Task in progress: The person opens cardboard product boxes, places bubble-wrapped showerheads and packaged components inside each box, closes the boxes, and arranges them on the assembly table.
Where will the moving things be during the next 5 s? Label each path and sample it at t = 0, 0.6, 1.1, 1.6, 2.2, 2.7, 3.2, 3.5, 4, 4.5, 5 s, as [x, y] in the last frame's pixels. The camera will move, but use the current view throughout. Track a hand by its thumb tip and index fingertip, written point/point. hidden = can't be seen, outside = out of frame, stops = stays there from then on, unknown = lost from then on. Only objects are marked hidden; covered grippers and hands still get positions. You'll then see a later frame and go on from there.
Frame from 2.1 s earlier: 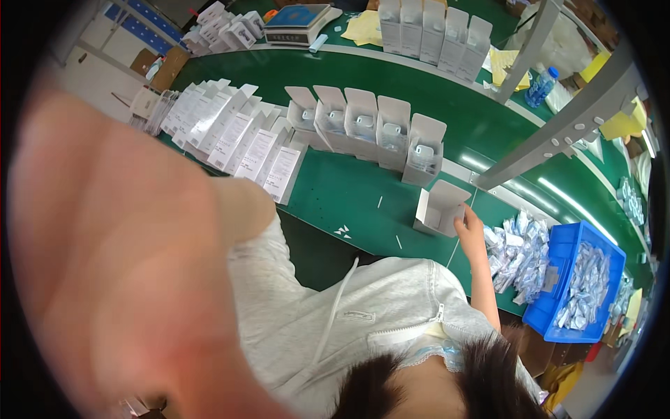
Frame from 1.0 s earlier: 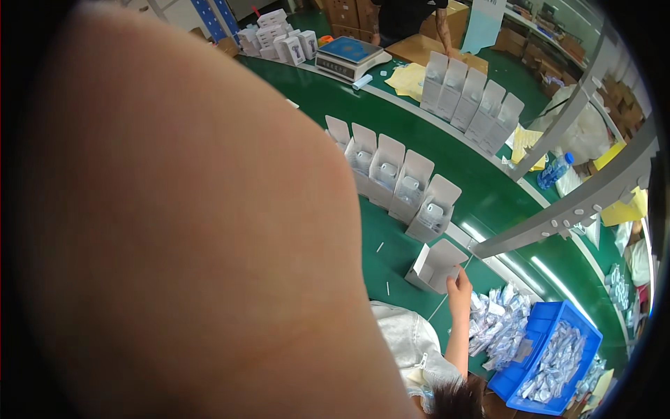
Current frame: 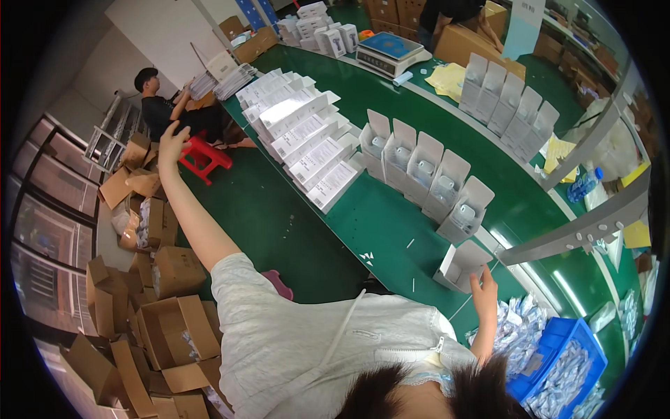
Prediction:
white cardboard product box: [463, 267] [459, 263] [459, 263] [462, 266] [452, 271] [476, 271] [481, 266] [486, 272] [467, 270] [473, 270] [475, 267]
bubble-wrapped showerhead: hidden [605, 305] [605, 305] [605, 305] [582, 302] [589, 289] [570, 315] [532, 291] [471, 276] stops
small plastic component packet: hidden hidden hidden hidden hidden hidden hidden hidden hidden [522, 307] [476, 281]
left hand: [192, 126]/[181, 121] [363, 281]/[361, 274] [438, 242]/[442, 219] [444, 254]/[458, 229] [437, 259]/[444, 237] [458, 257]/[467, 238] [463, 259]/[473, 247] [465, 278]/[475, 258] [449, 274]/[455, 256] [464, 279]/[470, 259] [461, 277]/[462, 268]
right hand: [474, 275]/[483, 263] [485, 298]/[492, 287] [473, 317]/[483, 300] [550, 305]/[559, 295] [590, 291]/[596, 298] [591, 276]/[605, 268] [581, 318]/[585, 305] [539, 298]/[543, 301] [496, 298]/[509, 284] [512, 317]/[515, 311] [491, 284]/[492, 281]

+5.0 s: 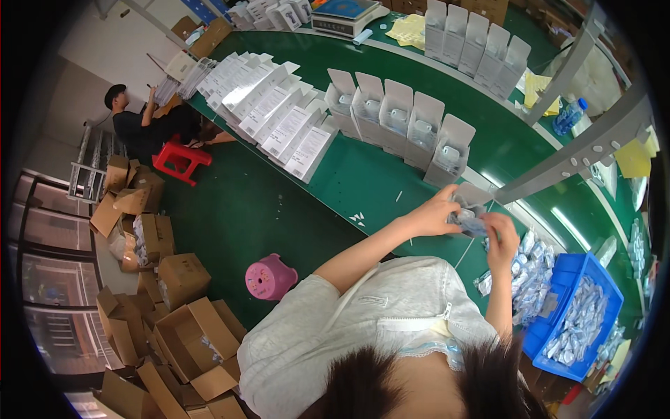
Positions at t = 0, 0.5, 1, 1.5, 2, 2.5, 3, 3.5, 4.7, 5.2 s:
white cardboard product box: [469, 209] [467, 212] [466, 212] [483, 197] [479, 176] [470, 169] stops
white cardboard product box: hidden hidden hidden hidden [268, 103] [292, 129] [466, 243] [465, 234] [494, 220] [491, 222]
bubble-wrapped showerhead: [466, 216] [467, 213] [465, 212] [487, 198] [477, 177] [471, 171] [470, 166] stops
bubble-wrapped showerhead: [605, 251] [605, 251] [605, 251] [605, 251] [605, 251] [605, 251] [605, 251] [575, 218] [522, 230] [491, 224]
small plastic component packet: [473, 224] [468, 219] [453, 224] hidden hidden hidden hidden hidden hidden hidden
left hand: [456, 222]/[456, 213] [459, 208]/[453, 205] [455, 209]/[450, 205] [338, 137]/[329, 118] [277, 118]/[274, 92] [285, 144]/[279, 107] [452, 255]/[480, 223] [468, 246]/[477, 218] [484, 249]/[482, 216] [479, 246]/[472, 215]
right hand: [490, 225]/[490, 221] [469, 234]/[466, 227] [462, 240]/[481, 216] [465, 221]/[482, 205] [459, 203]/[475, 187] [448, 195]/[479, 171] [530, 233]/[533, 225] [567, 221]/[570, 223] [544, 233]/[556, 243] [530, 237]/[544, 230]

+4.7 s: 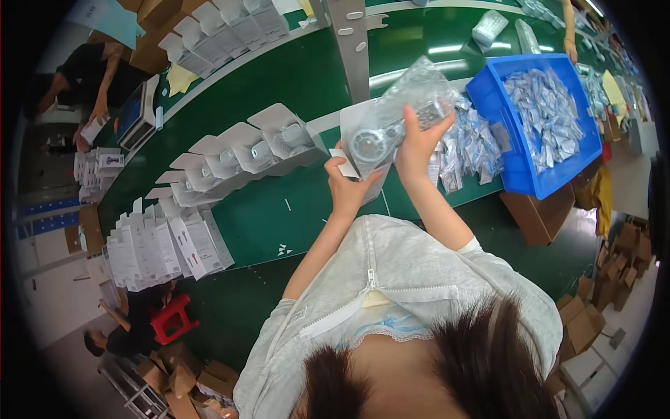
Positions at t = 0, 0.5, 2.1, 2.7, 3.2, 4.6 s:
white cardboard product box: [361, 147] [359, 152] [351, 158] [337, 130] [338, 136] [338, 124]
bubble-wrapped showerhead: [398, 120] [356, 158] [347, 159] [341, 127] [339, 130] [337, 125]
bubble-wrapped showerhead: [489, 29] [489, 29] [489, 29] [489, 29] [489, 29] [440, 91]
bubble-wrapped showerhead: [527, 37] [527, 37] [527, 37] [527, 37] [475, 50] [440, 65]
left hand: [381, 175]/[346, 158] [376, 177]/[338, 168] [338, 159]/[333, 155] [350, 155]/[345, 143] [347, 158]/[343, 150] [202, 240]/[181, 242]
right hand: [411, 110]/[437, 99] [416, 112]/[423, 92] [362, 182]/[360, 135] [427, 54]/[427, 44] [469, 36]/[458, 45] [449, 59]/[438, 56]

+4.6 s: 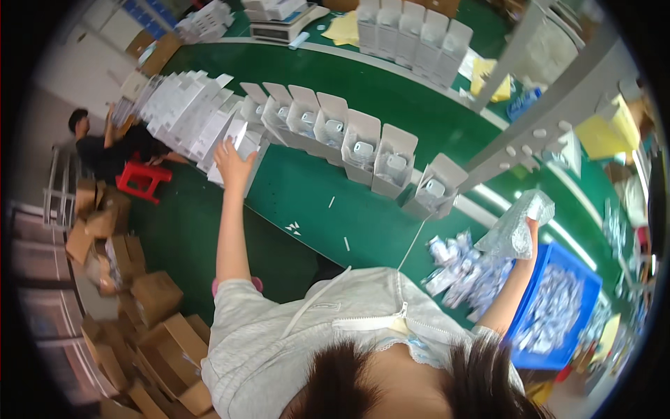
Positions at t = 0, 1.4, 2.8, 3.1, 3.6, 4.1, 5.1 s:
white cardboard product box: [232, 150] [342, 229] [369, 223] [368, 224] [370, 223] stops
bubble-wrapped showerhead: [508, 233] [473, 235] [364, 231] [363, 231] hidden hidden [362, 224]
bubble-wrapped showerhead: [526, 217] [482, 260] stops
small plastic component packet: hidden [435, 245] [435, 247] [403, 238] [370, 221] [368, 231] [373, 236]
left hand: [250, 155]/[234, 139] [355, 249]/[376, 230] [369, 242]/[366, 218] [364, 222]/[359, 216] [363, 216]/[360, 210] [368, 217]/[363, 211] [369, 220]/[363, 214]
right hand: [531, 217]/[526, 208] [458, 235]/[480, 221] [435, 255]/[444, 242] [404, 248]/[416, 230] [373, 237]/[372, 230] [368, 255]/[367, 237] [370, 245]/[399, 212]

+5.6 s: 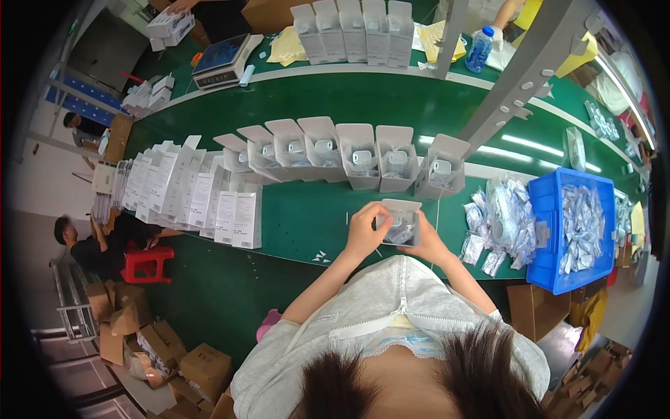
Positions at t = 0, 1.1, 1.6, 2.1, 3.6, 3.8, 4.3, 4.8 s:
white cardboard product box: [400, 223] [417, 216] [351, 190] [320, 191] [307, 187] stops
white cardboard product box: [179, 176] [179, 176] [175, 183] [163, 167] [444, 234] [455, 227] [449, 214] [431, 224]
bubble-wrapped showerhead: [400, 224] [423, 223] [341, 198] [317, 191] stops
bubble-wrapped showerhead: [502, 212] [502, 212] [502, 212] [502, 212] [523, 211] [519, 225] [454, 227] [437, 234]
small plastic component packet: [400, 236] [418, 230] [353, 205] hidden hidden hidden hidden hidden
left hand: [391, 220]/[385, 217] [406, 210]/[403, 205] [193, 187]/[172, 178] [173, 182]/[153, 163] [429, 256]/[441, 217] [440, 251]/[438, 215] [442, 244]/[417, 215] [419, 244]/[415, 228]
right hand: [400, 251]/[409, 206] [416, 242]/[419, 206] [358, 219]/[364, 185] [340, 217]/[347, 181] [524, 210]/[538, 187] [531, 221]/[538, 204] [471, 233]/[481, 215] [491, 230]/[500, 219]

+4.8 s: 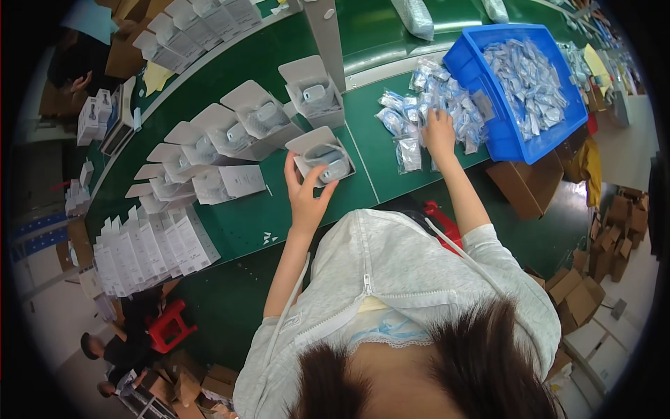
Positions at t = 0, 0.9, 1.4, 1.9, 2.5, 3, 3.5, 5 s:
white cardboard product box: [321, 159] [317, 158] [319, 146] [241, 194] stops
white cardboard product box: hidden hidden [119, 264] [132, 250] [147, 268] [270, 151] [372, 114] [324, 156]
bubble-wrapped showerhead: [330, 168] [319, 160] [317, 153] [242, 197] [237, 197] stops
bubble-wrapped showerhead: [415, 17] [415, 17] [415, 17] [385, 5] [371, 0] [382, 44] [404, 164] [345, 153]
small plastic component packet: [433, 111] [323, 170] hidden hidden hidden hidden hidden hidden
small plastic component packet: [392, 120] [392, 120] hidden hidden hidden hidden hidden [393, 107]
left hand: [337, 182]/[322, 169] [314, 159]/[306, 160] [199, 211]/[191, 209] [151, 258]/[132, 249] [213, 286]/[189, 274] [302, 215]/[283, 182] [355, 173]/[342, 141] [338, 180]/[305, 162]
right hand: [426, 127]/[430, 111] [337, 184]/[336, 174] [335, 179]/[335, 145] [282, 198]/[266, 169] [402, 12]/[399, 4] [366, 7]/outside [417, 145]/[400, 101] [387, 118]/[387, 103]

